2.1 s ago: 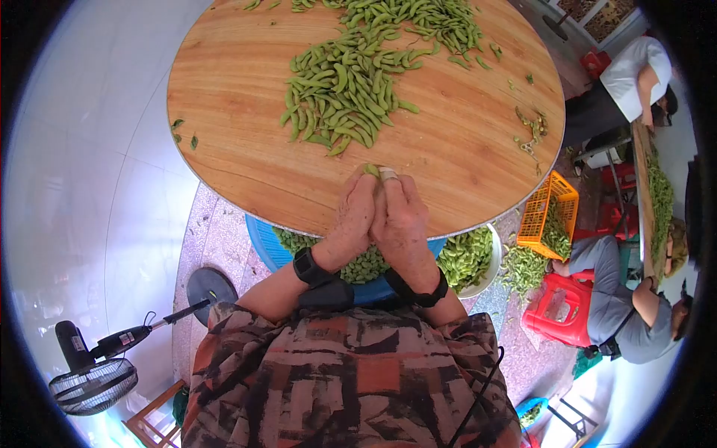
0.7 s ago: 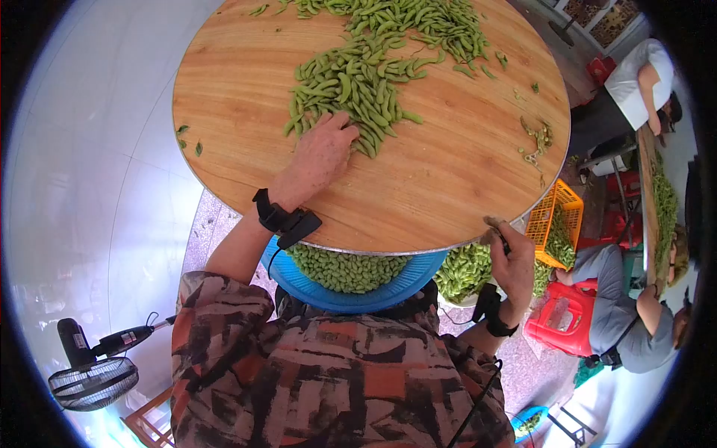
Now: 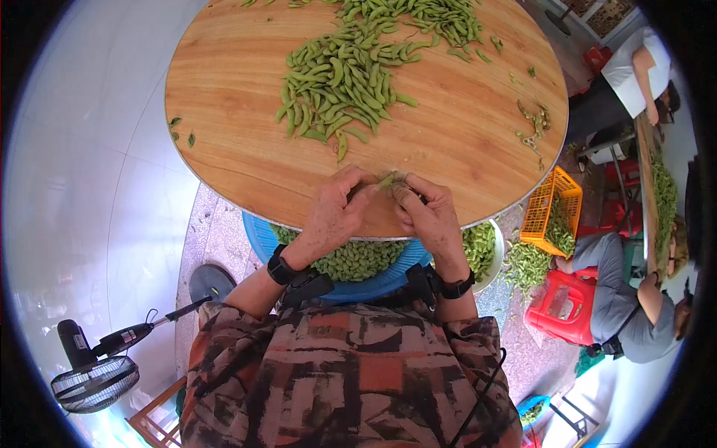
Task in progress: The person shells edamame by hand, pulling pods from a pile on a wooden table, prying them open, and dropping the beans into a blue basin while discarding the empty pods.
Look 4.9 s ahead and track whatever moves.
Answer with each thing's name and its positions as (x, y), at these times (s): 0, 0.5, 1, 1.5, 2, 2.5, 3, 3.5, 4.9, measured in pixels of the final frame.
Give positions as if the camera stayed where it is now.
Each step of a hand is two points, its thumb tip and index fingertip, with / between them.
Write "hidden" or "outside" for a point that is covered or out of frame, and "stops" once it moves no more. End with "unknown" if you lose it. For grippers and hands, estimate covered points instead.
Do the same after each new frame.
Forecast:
green edamame pod: (387, 180) (390, 193) (392, 189) (396, 190) (384, 198) (425, 215) hidden hidden hidden
green edamame pod: (342, 144) (342, 144) (342, 144) (342, 144) (342, 144) (342, 144) (341, 139) (379, 188) (370, 193)
small black-handled knife: (420, 196) (418, 209) (416, 209) (422, 209) (413, 217) (453, 229) (502, 227) (415, 203) (403, 214)
left hand: (372, 185)/(373, 182) (385, 206)/(377, 203) (381, 193)/(393, 188) (383, 208)/(379, 207) (382, 210)/(381, 203) (370, 251)/(385, 241) (335, 148)/(333, 137) (371, 203)/(373, 189) (360, 191)/(376, 184)
right hand: (398, 189)/(385, 185) (401, 207)/(392, 202) (401, 196)/(401, 185) (400, 204)/(388, 207) (396, 215)/(391, 222) (439, 226)/(433, 217) (494, 221)/(485, 209) (395, 199)/(385, 187) (381, 205)/(376, 193)

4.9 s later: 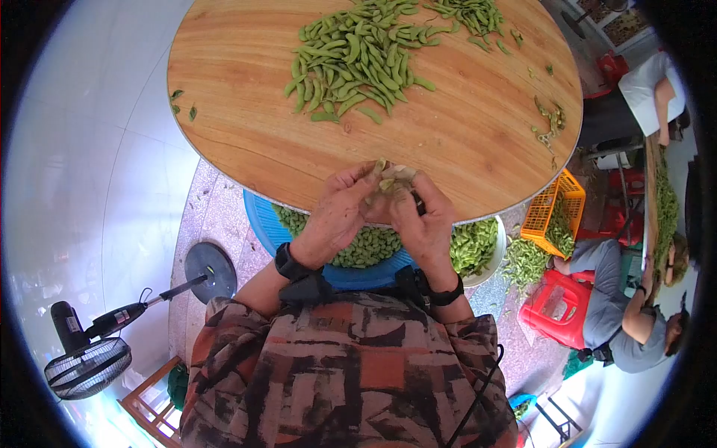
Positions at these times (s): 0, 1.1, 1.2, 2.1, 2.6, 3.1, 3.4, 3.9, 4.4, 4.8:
green edamame pod: (369, 113) (407, 165) (403, 171) (403, 184) (390, 182) (444, 219) hidden hidden hidden hidden
green edamame pod: (324, 116) (324, 116) (324, 116) (324, 116) (324, 116) (324, 116) (324, 115) (389, 164) (396, 179) (396, 183)
small black-handled knife: (418, 202) (444, 189) (441, 190) (436, 202) (458, 211) (480, 220) (527, 238) (422, 189) (425, 195) (418, 206)
left hand: (373, 174)/(390, 167) (396, 177)/(395, 171) (389, 183)/(389, 174) (400, 187)/(397, 189) (392, 180)/(409, 173) (382, 222)/(406, 216) (318, 133)/(325, 118) (376, 178)/(374, 179) (378, 182)/(383, 187) (379, 195)/(381, 176)
right hand: (395, 191)/(390, 178) (425, 179)/(410, 169) (419, 179)/(406, 169) (419, 193)/(414, 182) (399, 196)/(399, 178) (460, 216)/(451, 210) (518, 233)/(511, 221) (401, 182)/(387, 181) (404, 187)/(392, 186) (403, 201)/(401, 198)

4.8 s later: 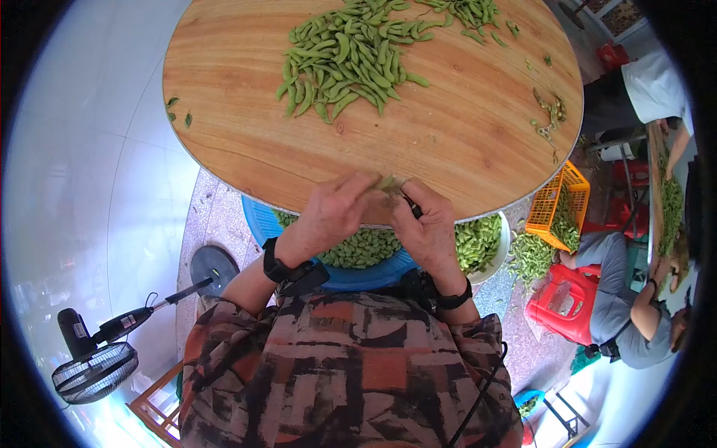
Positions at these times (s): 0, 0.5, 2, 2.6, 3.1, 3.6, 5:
green edamame pod: (322, 112) (322, 112) (322, 112) (327, 122) (384, 188) (381, 195) (388, 201)
small black-handled knife: (412, 206) (410, 203) (539, 226) (462, 205) (425, 201) (420, 209) (412, 226)
left hand: (372, 196)/(373, 177) (361, 188)/(379, 177) (304, 139)/(316, 119) (309, 135)/(324, 114) (371, 191)/(374, 186) (368, 206)/(373, 206) (375, 211)/(374, 195)
right hand: (396, 202)/(394, 199) (397, 196)/(394, 191) (533, 221)/(530, 209) (446, 197)/(440, 183) (402, 190)/(388, 179) (398, 202)/(381, 189) (400, 219)/(392, 203)

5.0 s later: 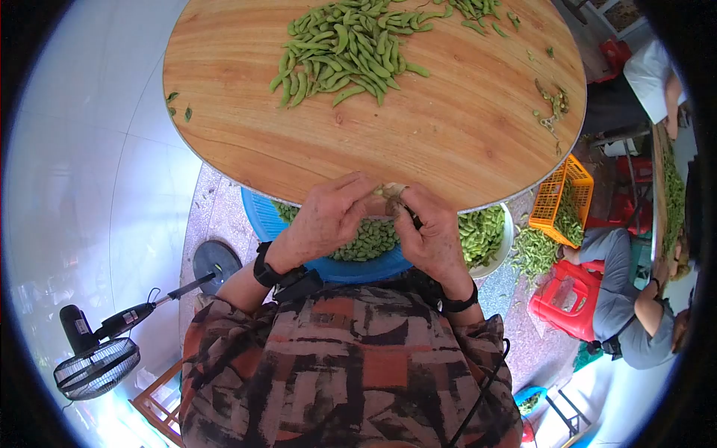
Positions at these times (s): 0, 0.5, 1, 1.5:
green edamame pod: (347, 94) (347, 94) (350, 89) (397, 149)
small black-handled knife: (412, 216) (415, 208) (536, 229) (435, 181)
left hand: (374, 201)/(374, 184) (370, 200)/(394, 180) (338, 117)/(344, 103) (378, 160)/(381, 151)
right hand: (400, 209)/(392, 192) (401, 201)/(398, 181) (524, 226)/(519, 210) (416, 170)/(402, 164)

